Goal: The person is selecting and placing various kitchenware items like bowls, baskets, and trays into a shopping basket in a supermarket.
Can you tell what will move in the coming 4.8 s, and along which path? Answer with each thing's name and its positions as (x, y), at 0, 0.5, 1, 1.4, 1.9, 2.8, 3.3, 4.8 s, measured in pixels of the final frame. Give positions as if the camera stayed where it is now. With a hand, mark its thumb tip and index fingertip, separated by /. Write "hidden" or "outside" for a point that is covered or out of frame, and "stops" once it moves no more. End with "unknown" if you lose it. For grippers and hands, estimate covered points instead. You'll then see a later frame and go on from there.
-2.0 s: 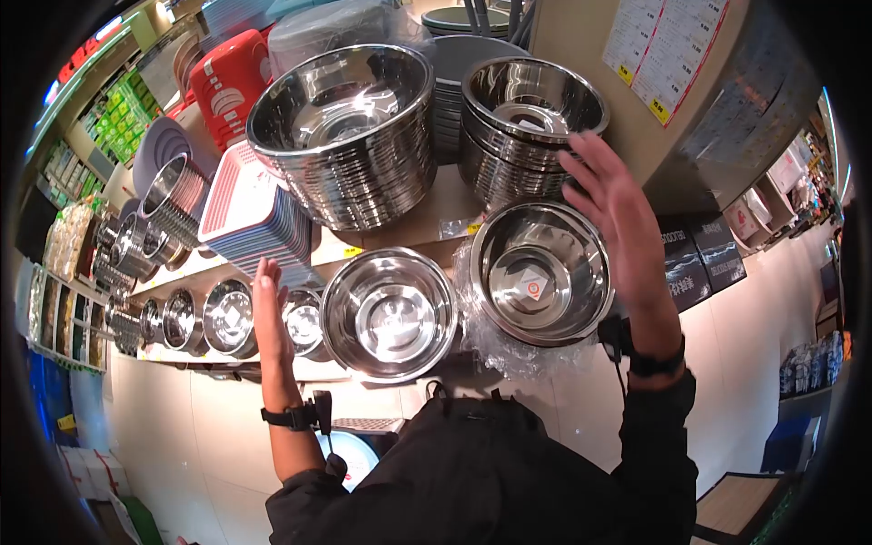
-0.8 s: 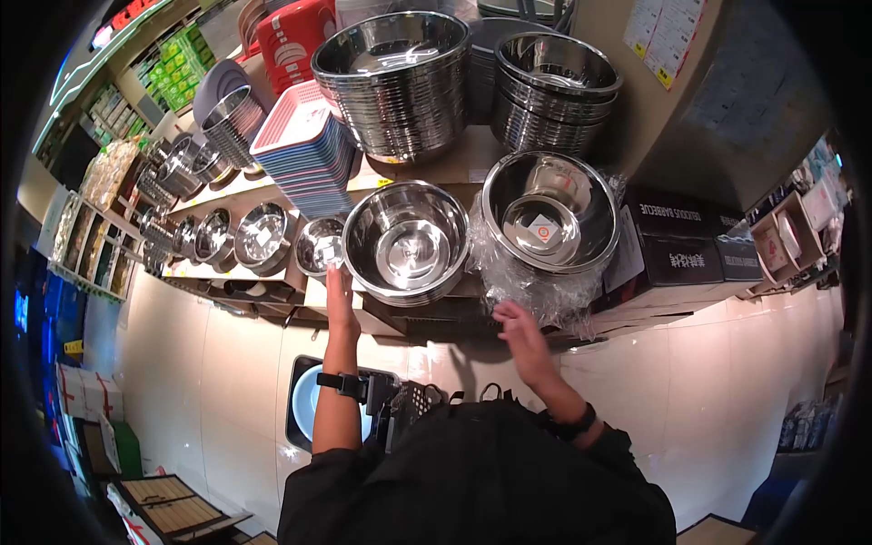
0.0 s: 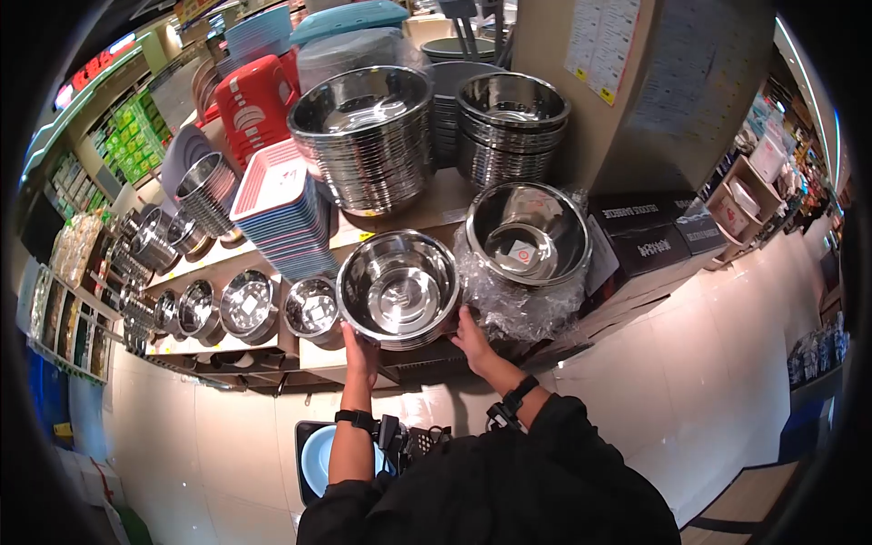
black wheeled shopping basket: (357, 456) (357, 456) (363, 473) (353, 475) (315, 474) (259, 460) (237, 466) (191, 413)
left hand: (341, 320)/(359, 307) (363, 462)/(352, 459) (424, 493)/(420, 499) (411, 494)/(407, 496) (357, 502)/(349, 501) (283, 476)/(279, 477) (265, 469)/(263, 470) (241, 225)/(221, 209)
right hand: (464, 303)/(457, 308) (436, 411)/(429, 391) (422, 472)/(392, 459) (407, 473)/(384, 460) (357, 476)/(336, 464) (283, 455)/(267, 443) (264, 446)/(248, 435) (267, 203)/(279, 178)

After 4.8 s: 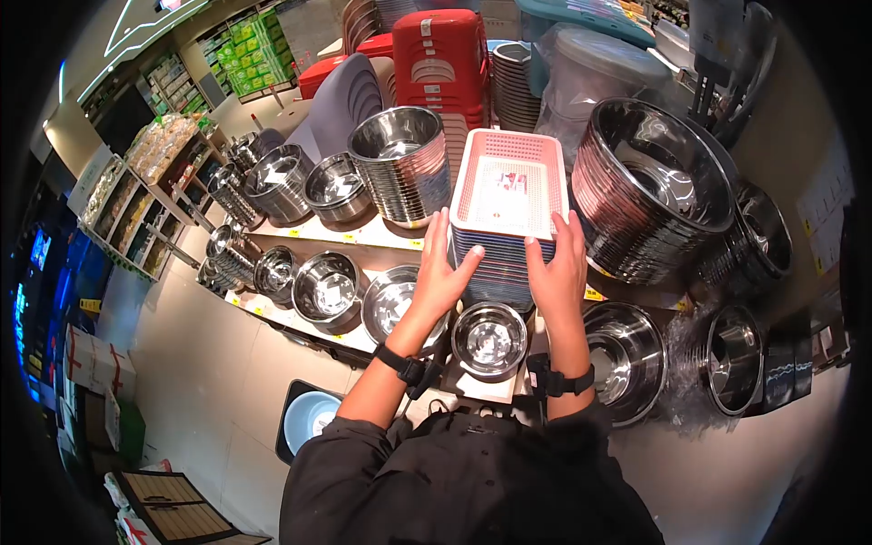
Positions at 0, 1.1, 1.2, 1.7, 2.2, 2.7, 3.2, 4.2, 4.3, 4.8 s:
black wheeled shopping basket: (308, 420) (308, 420) (308, 420) (308, 420) (308, 420) (308, 420) (283, 461) (280, 445) (277, 444) (244, 434)
pink perforated plastic basket: (511, 183) (509, 183) (513, 181) (494, 162) (357, 352) (302, 447) (319, 433) (332, 435) (328, 436) (211, 378)
left hand: (477, 246)/(441, 206) (473, 231)/(447, 203) (476, 219)/(450, 191) (424, 239)/(413, 203) (334, 412)/(343, 395) (290, 491)/(295, 476) (345, 505)/(337, 493) (359, 494)/(356, 483) (356, 494)/(352, 483) (324, 478)/(318, 473)
right hand: (534, 239)/(557, 213) (534, 235)/(551, 226) (535, 231)/(552, 221) (533, 249)/(552, 233) (410, 382)/(412, 345) (328, 436)/(340, 433) (326, 418)/(335, 413) (349, 422)/(357, 418) (341, 424)/(351, 417) (305, 463)/(306, 450)

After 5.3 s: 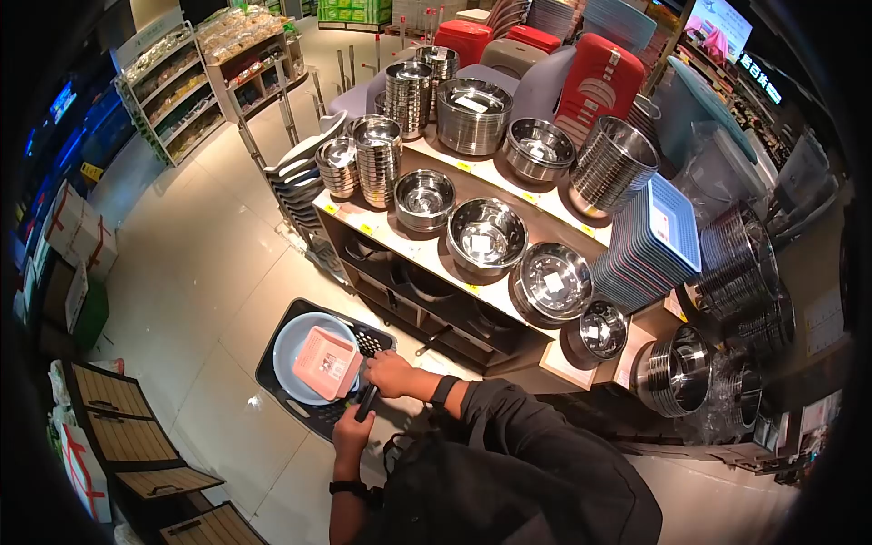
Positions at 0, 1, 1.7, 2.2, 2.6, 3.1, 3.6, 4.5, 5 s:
black wheeled shopping basket: (324, 368) (285, 334) (259, 315) (258, 304) (251, 262) stops
left hand: (374, 409)/(364, 404) (312, 377)/(302, 373) (273, 351)/(267, 347) (263, 349)/(258, 345) (255, 283)/(254, 275) (344, 128)/(351, 133) (318, 122)/(327, 125) (311, 146)/(322, 141) (406, 198)/(403, 199)
right hand: (383, 386)/(378, 376) (324, 357)/(318, 345) (284, 336)/(280, 323) (298, 316)/(293, 297) (328, 245)/(337, 234) (401, 140)/(423, 136) (387, 149)/(401, 141) (362, 201)/(373, 202) (430, 217)/(450, 225)

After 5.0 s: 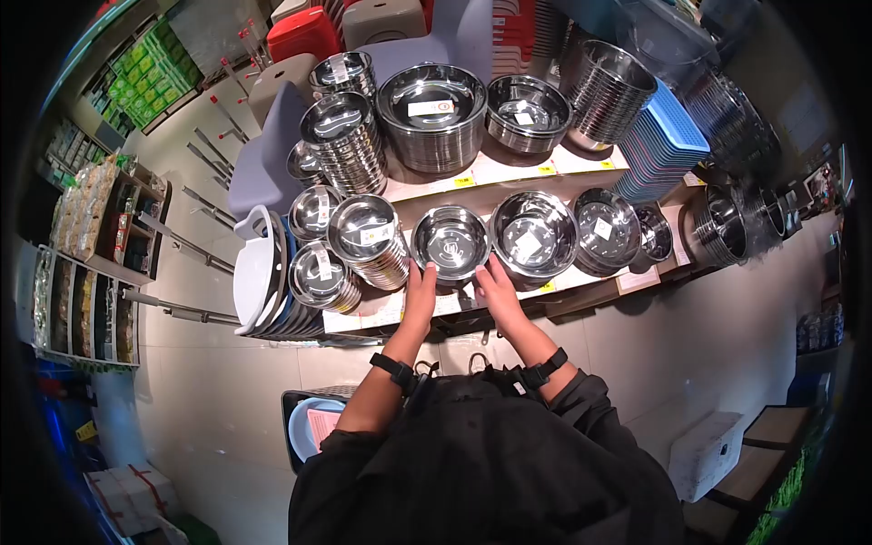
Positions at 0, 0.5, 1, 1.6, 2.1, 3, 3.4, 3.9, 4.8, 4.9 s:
black wheeled shopping basket: (316, 425) (316, 425) (337, 453) (326, 459) (309, 443) (263, 433) (248, 425) (238, 417) (215, 411) (213, 410)
left hand: (431, 261)/(415, 257) (422, 335)/(402, 319) (395, 470)/(363, 453) (383, 486)/(379, 482) (354, 484)/(344, 485) (297, 473)/(288, 467) (276, 462)/(268, 456) (263, 454)/(256, 448) (233, 437)/(229, 432) (230, 435)/(226, 431)
right hand: (478, 264)/(489, 251) (490, 314)/(486, 302) (412, 433)/(385, 407) (377, 461)/(365, 455) (350, 454)/(340, 449) (303, 446)/(293, 439) (279, 434)/(270, 429) (267, 427)/(257, 421) (234, 410)/(229, 405) (232, 409)/(226, 404)

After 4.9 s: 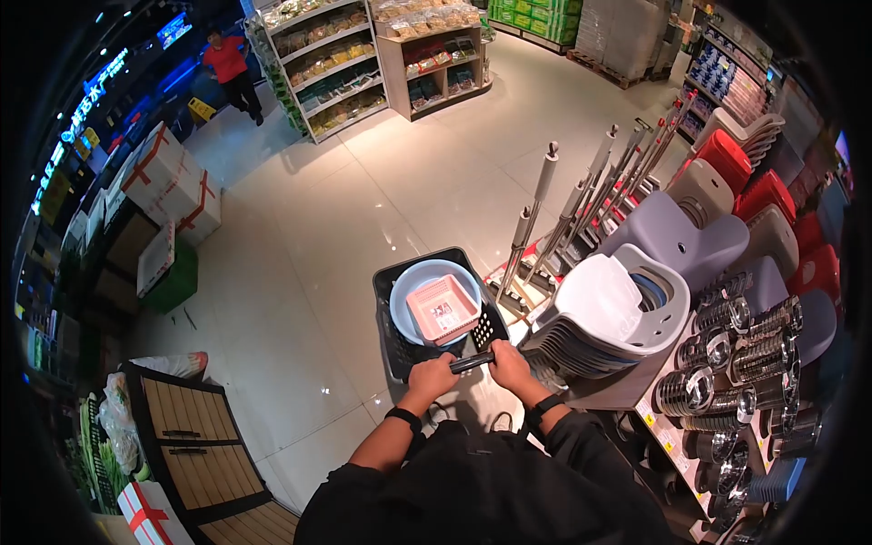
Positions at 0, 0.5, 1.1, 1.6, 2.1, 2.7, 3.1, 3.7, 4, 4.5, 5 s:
black wheeled shopping basket: (439, 316) (437, 297) (436, 273) (440, 252) (447, 238) (450, 222) (452, 210) (461, 192) (465, 187) (475, 176) (485, 172)
left hand: (457, 372)/(451, 359) (433, 328)/(424, 341) (414, 283)/(408, 296) (412, 252)/(406, 266) (417, 231)/(412, 244) (424, 207)/(420, 220) (426, 190)/(425, 204) (434, 166)/(430, 177) (434, 158)/(431, 166) (442, 140)/(442, 143) (455, 133)/(449, 143)
right hand: (491, 358)/(493, 349) (480, 338)/(481, 328) (463, 308)/(467, 299) (457, 279)/(461, 273) (457, 259)/(462, 252) (463, 235)/(468, 227) (464, 219)/(469, 210) (464, 195)/(470, 189) (461, 186)/(467, 180) (463, 169)/(469, 165) (470, 163)/(476, 158)

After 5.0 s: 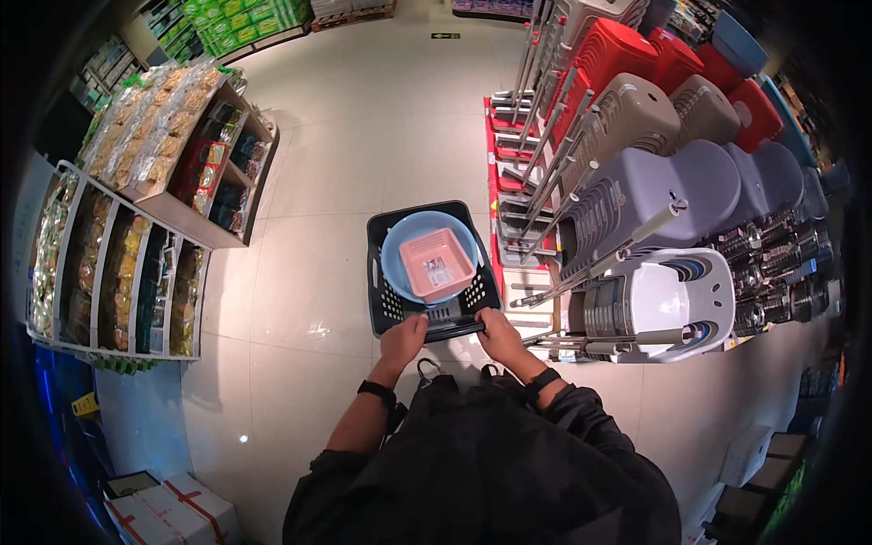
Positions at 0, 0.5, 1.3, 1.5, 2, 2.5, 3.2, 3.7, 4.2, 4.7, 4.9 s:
black wheeled shopping basket: (431, 268) (428, 260) (424, 230) (425, 219) (427, 197) (424, 180) stops
left hand: (423, 313)/(421, 324) (415, 293)/(415, 304) (406, 238)/(406, 248) (405, 221)/(405, 231) (407, 187)/(408, 199) (405, 162)/(405, 175) (455, 145)/(454, 148) (595, 280)/(607, 254) (640, 355)/(643, 336) (638, 353)/(637, 339) (633, 308)/(634, 287)
right hand: (480, 329)/(481, 317) (475, 312)/(473, 297) (463, 265)/(462, 251) (458, 246)/(460, 233) (459, 209)/(462, 197) (456, 182)/(458, 171) (489, 254)/(511, 254) (560, 336)/(576, 353) (602, 337)/(622, 352) (598, 343)/(612, 350) (575, 352)/(591, 364)

